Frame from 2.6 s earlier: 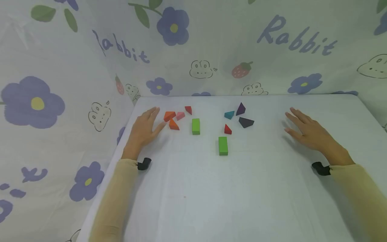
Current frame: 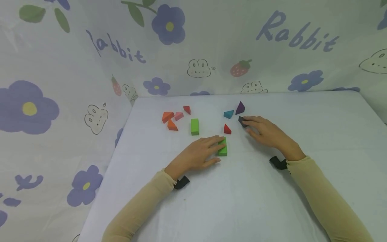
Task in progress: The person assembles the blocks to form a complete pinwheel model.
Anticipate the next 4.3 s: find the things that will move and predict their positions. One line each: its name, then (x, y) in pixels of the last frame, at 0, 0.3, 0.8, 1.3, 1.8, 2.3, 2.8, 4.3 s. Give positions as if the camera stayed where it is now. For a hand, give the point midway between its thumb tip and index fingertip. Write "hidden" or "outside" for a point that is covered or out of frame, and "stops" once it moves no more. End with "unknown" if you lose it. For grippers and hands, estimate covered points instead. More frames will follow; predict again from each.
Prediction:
green rectangular block: (223, 147) (216, 146) (208, 145) stops
green rectangular block: (195, 126) (195, 126) (195, 126) (195, 126) (195, 126) (195, 127) (200, 129) (205, 130)
left hand: (220, 154) (214, 152) (205, 150) (204, 151) (191, 133) (190, 133) (195, 137) (203, 143)

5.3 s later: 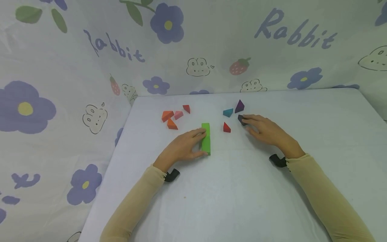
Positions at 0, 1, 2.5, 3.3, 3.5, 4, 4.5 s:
small red triangular block: (227, 128) (227, 128) (206, 120) stops
right hand: (243, 126) (230, 134) (207, 125) (206, 127) stops

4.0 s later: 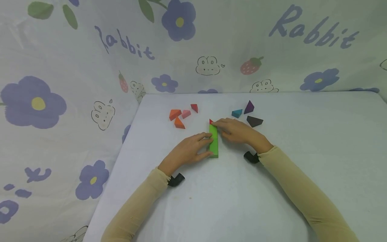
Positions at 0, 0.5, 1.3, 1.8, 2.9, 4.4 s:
dark gray triangular block: (254, 121) (254, 121) (254, 121) (254, 121) (253, 122) (222, 120)

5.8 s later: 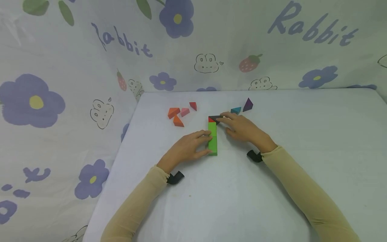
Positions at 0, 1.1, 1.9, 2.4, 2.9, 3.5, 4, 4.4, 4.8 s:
small blue triangular block: (236, 110) (236, 110) (236, 111) (236, 111) (236, 111) (234, 110) (227, 109) (223, 109) (218, 111)
right hand: (218, 124) (219, 125) (239, 116) (239, 116) (239, 116) (238, 114) (230, 112) (224, 113) (219, 115)

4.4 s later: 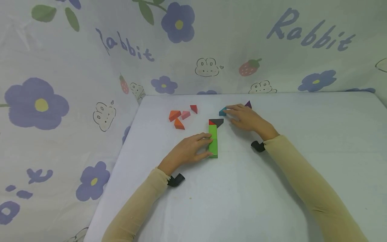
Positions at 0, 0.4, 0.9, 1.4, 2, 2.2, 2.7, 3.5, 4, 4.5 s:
small blue triangular block: (223, 112) (218, 113) (214, 115) stops
right hand: (224, 115) (219, 117) (214, 120) stops

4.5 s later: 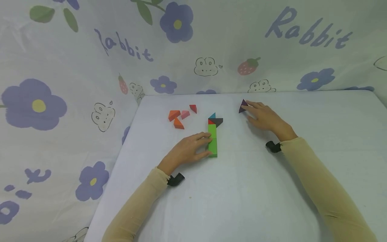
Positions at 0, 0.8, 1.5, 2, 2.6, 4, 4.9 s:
purple triangular block: (243, 106) (238, 106) (223, 105) (220, 105) (215, 107) (210, 112) (210, 111)
right hand: (243, 112) (237, 112) (223, 111) (218, 109) (214, 110) (208, 117) (209, 117)

